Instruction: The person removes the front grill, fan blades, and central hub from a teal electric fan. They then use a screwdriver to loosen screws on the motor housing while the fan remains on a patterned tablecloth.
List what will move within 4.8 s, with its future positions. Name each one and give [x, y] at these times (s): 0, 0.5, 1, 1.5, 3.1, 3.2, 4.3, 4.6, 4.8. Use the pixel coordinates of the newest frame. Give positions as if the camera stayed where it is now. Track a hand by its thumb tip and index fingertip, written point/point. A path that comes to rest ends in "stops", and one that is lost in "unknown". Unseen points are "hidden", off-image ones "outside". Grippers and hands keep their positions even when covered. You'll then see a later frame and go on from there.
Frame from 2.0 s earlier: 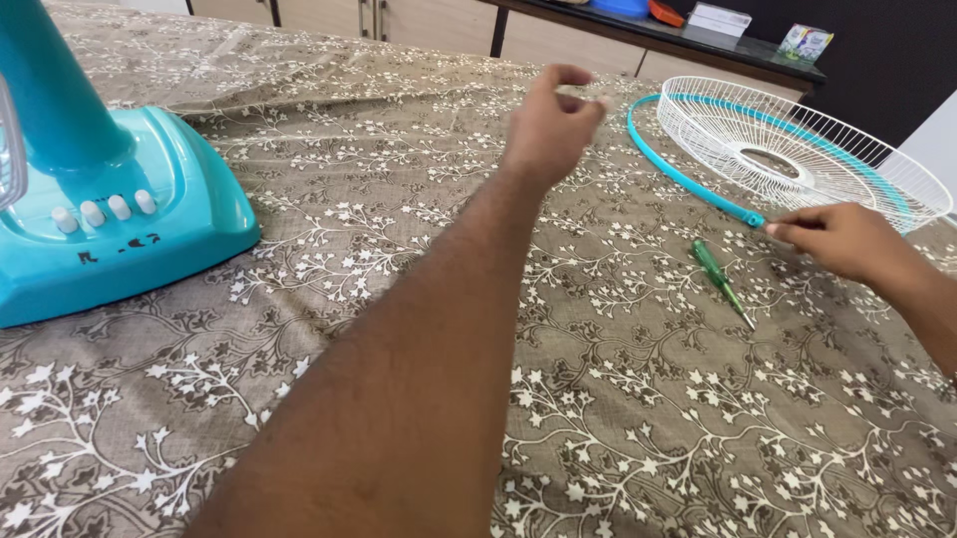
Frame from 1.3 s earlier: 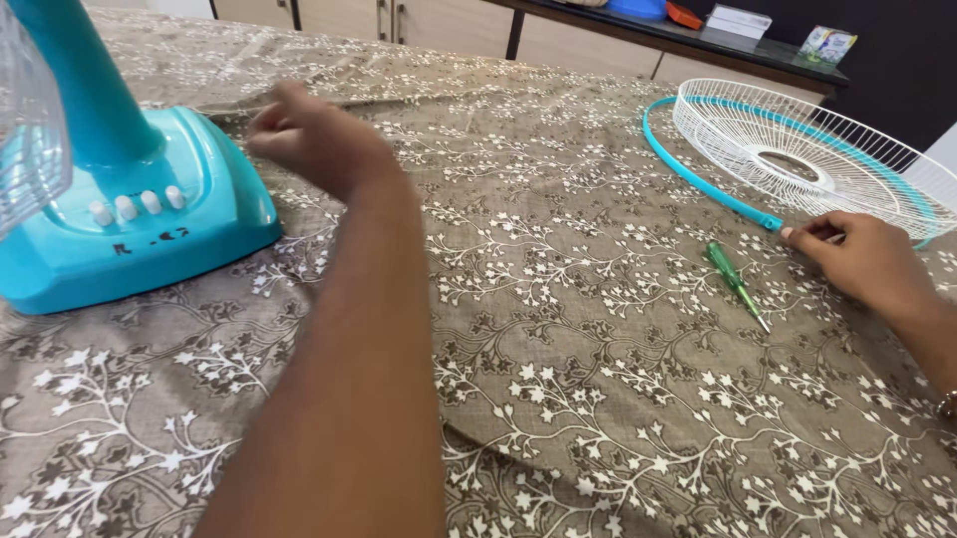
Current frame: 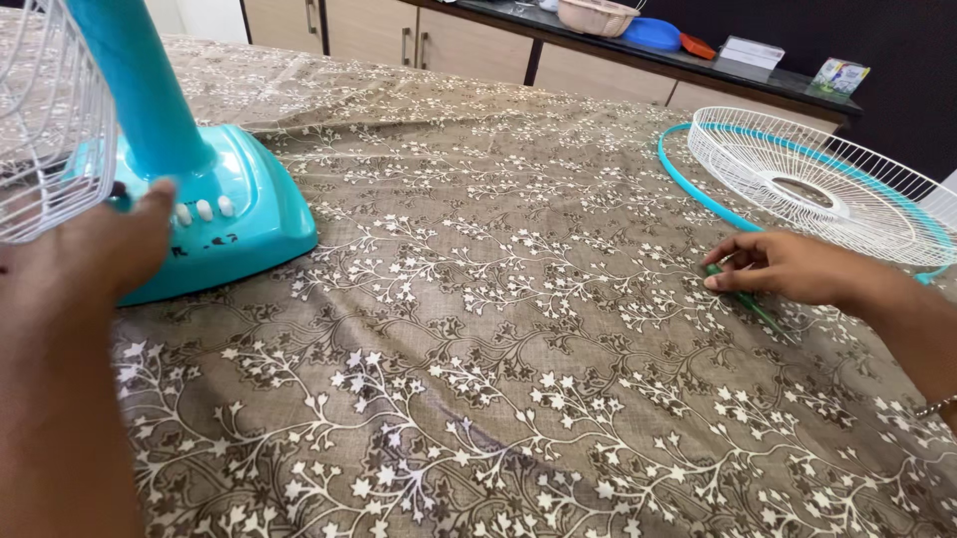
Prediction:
teal table fan with rear grill: [157, 120] [138, 123] [148, 123] [401, 16] [442, 51] stops
green screwdriver: [751, 302] [762, 239] [805, 193] [792, 197] [817, 290] stops
translucent white fan blade: hidden [42, 58] [258, 53] [599, 63] [701, 111] [703, 115] [671, 127] stops
black blade cap: hidden hidden hidden [609, 13] [704, 81] [699, 71] [678, 87] stops
left hand: [195, 168]/[107, 177] [73, 107]/[92, 139] outside/[60, 14] outside/[339, 10] [683, 66]/[690, 27] [696, 80]/[690, 41] [637, 64]/[652, 38] [627, 77]/[648, 41] [624, 78]/[644, 38]
right hand: [708, 282]/[708, 270] [750, 199]/[720, 214] [818, 120]/[769, 155] [842, 114]/[755, 148] [835, 93]/[854, 72] [780, 99]/[799, 69] [652, 121]/[703, 75] [658, 115]/[691, 63] [665, 112]/[689, 67]

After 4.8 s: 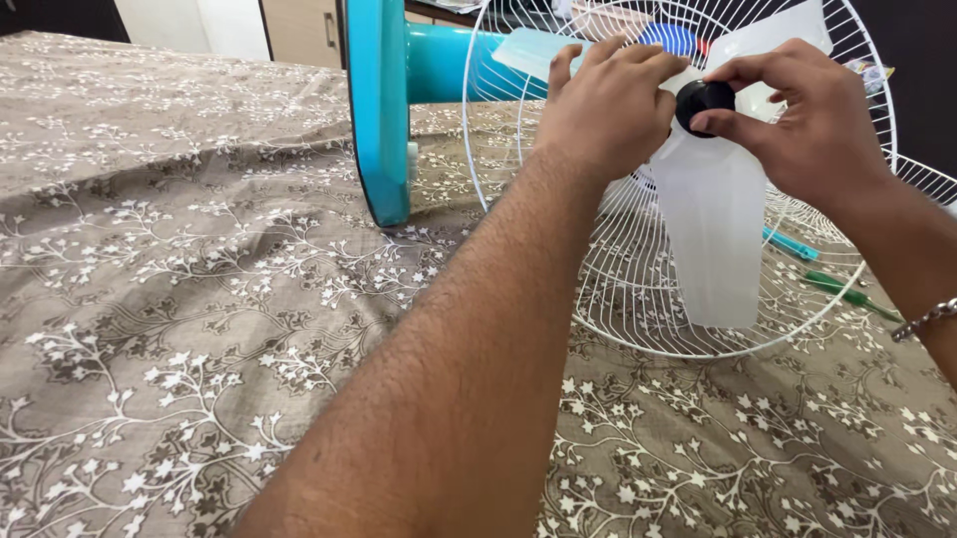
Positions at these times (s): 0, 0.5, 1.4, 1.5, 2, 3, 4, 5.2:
translucent white fan blade: [703, 142] [716, 138] [717, 143] [717, 143] [713, 147] [724, 129] [713, 138] [712, 137]
left hand: [655, 95]/[674, 57] [730, 132]/[699, 52] [732, 107]/[679, 104] [732, 103]/[683, 101] [738, 111]/[682, 102] [720, 115]/[692, 92] [735, 118]/[715, 69] [717, 124]/[720, 48]
right hand: [695, 127]/[719, 85] [752, 108]/[779, 110] [737, 197]/[710, 193] [727, 198]/[705, 192] [642, 277]/[778, 164] [867, 80]/[886, 106] [742, 209]/[745, 206] [753, 187]/[762, 221]

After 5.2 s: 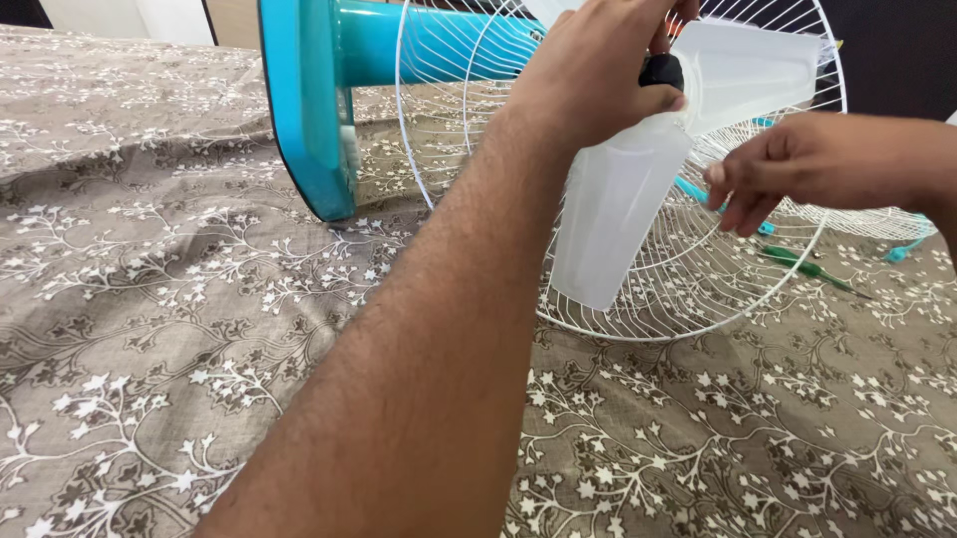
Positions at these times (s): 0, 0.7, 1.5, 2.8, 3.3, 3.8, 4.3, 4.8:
translucent white fan blade: [670, 117] [671, 115] [670, 113] [688, 133] [683, 116] [701, 126] [684, 119] [678, 111]
black blade cap: [662, 73] [661, 80] [658, 82] hidden [673, 89] stops
left hand: [674, 103]/[674, 23] [642, 140]/[653, 86] [662, 97]/[621, 54] [687, 118]/[704, 64] [677, 119]/[682, 62] [706, 105]/[704, 57] [684, 109]/[693, 19] [669, 113]/[689, 39]
right hand: [710, 167]/[720, 200] [651, 224]/[687, 186] [721, 132]/[762, 122] [703, 139]/[743, 127] [683, 168]/[750, 98] [689, 234]/[695, 255] [740, 152]/[801, 120] [682, 118]/[701, 111]

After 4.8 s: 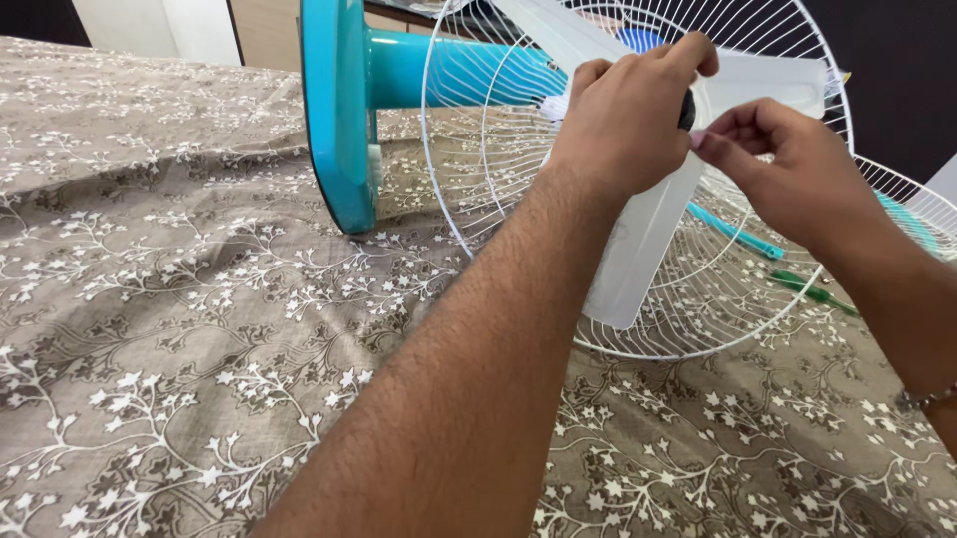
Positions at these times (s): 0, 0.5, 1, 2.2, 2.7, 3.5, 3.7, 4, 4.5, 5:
translucent white fan blade: [691, 134] [699, 126] [696, 130] [687, 144] [684, 136] [660, 121] [665, 117] stops
black blade cap: [686, 109] [680, 110] [680, 106] [689, 96] [753, 139] [914, 148] [903, 164] [847, 228] [838, 232] [851, 243]
left hand: [682, 136]/[702, 67] [699, 147]/[697, 76] [673, 116]/[697, 49] [681, 130]/[706, 51] [690, 132]/[688, 33] [640, 169]/[565, 139] [649, 143]/[570, 116] [659, 107]/[585, 79] [661, 96]/[624, 97] [678, 101]/[648, 104]
right hand: [695, 142]/[713, 135] [710, 133]/[770, 105] [724, 192]/[766, 148] [703, 160]/[719, 128] [762, 146]/[766, 123] [947, 153]/[955, 161] [931, 168]/[937, 168] [861, 231]/[874, 227] [854, 250]/[890, 257] [738, 186]/[688, 201]

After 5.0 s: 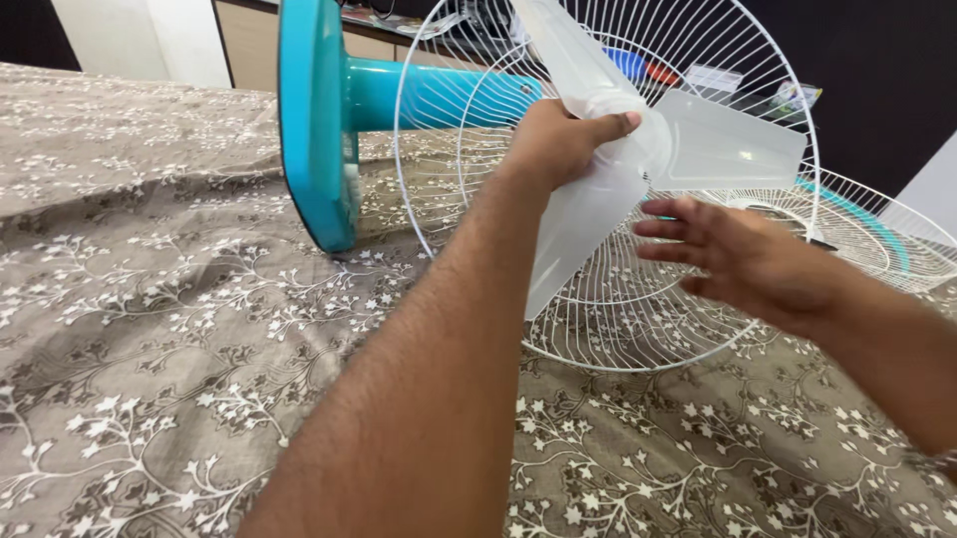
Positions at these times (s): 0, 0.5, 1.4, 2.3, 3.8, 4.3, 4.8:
teal table fan with rear grill: [449, 97] [449, 97] [449, 97] [449, 97] [449, 97] [440, 92] [447, 118]
translucent white fan blade: [631, 138] [577, 154] [589, 128] [857, 56] [800, 220] stops
left hand: [635, 119]/[610, 122] [628, 126]/[601, 142] [638, 106]/[626, 110] [477, 151]/[436, 128] [474, 197]/[428, 130] [415, 139]/[370, 122] [394, 132]/[409, 193]
right hand: [695, 198]/[653, 214] [638, 159]/[608, 162] [629, 200]/[608, 191] [879, 105]/[866, 89] [846, 143]/[884, 133] [763, 203]/[753, 203] [789, 156]/[773, 158]

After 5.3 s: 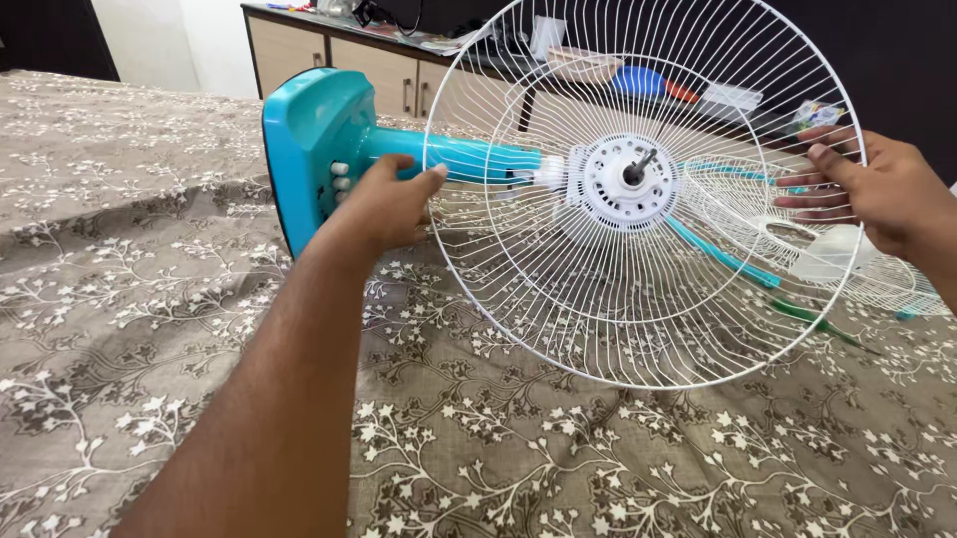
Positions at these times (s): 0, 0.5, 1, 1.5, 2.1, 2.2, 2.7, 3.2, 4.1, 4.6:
white grill lock nut: [630, 176] [637, 175] [640, 181] [643, 187] [652, 163] [657, 163] [668, 162] [636, 180] stops
left hand: [449, 175]/[418, 167] [445, 145]/[450, 170] [503, 134]/[457, 76] [646, 226]/[644, 155] [667, 183]/[653, 134] [670, 181]/[655, 131] [673, 181]/[661, 134] [657, 190]/[645, 148] [652, 180]/[616, 133] [646, 174]/[620, 139]
right hand: [818, 148]/[803, 146] [808, 131]/[795, 127] [789, 121]/[844, 70] [665, 170]/[655, 151] [672, 136]/[662, 120] [670, 136]/[660, 121] [683, 140]/[675, 124] [655, 150]/[651, 134] [637, 136]/[631, 126] [632, 143]/[633, 131]

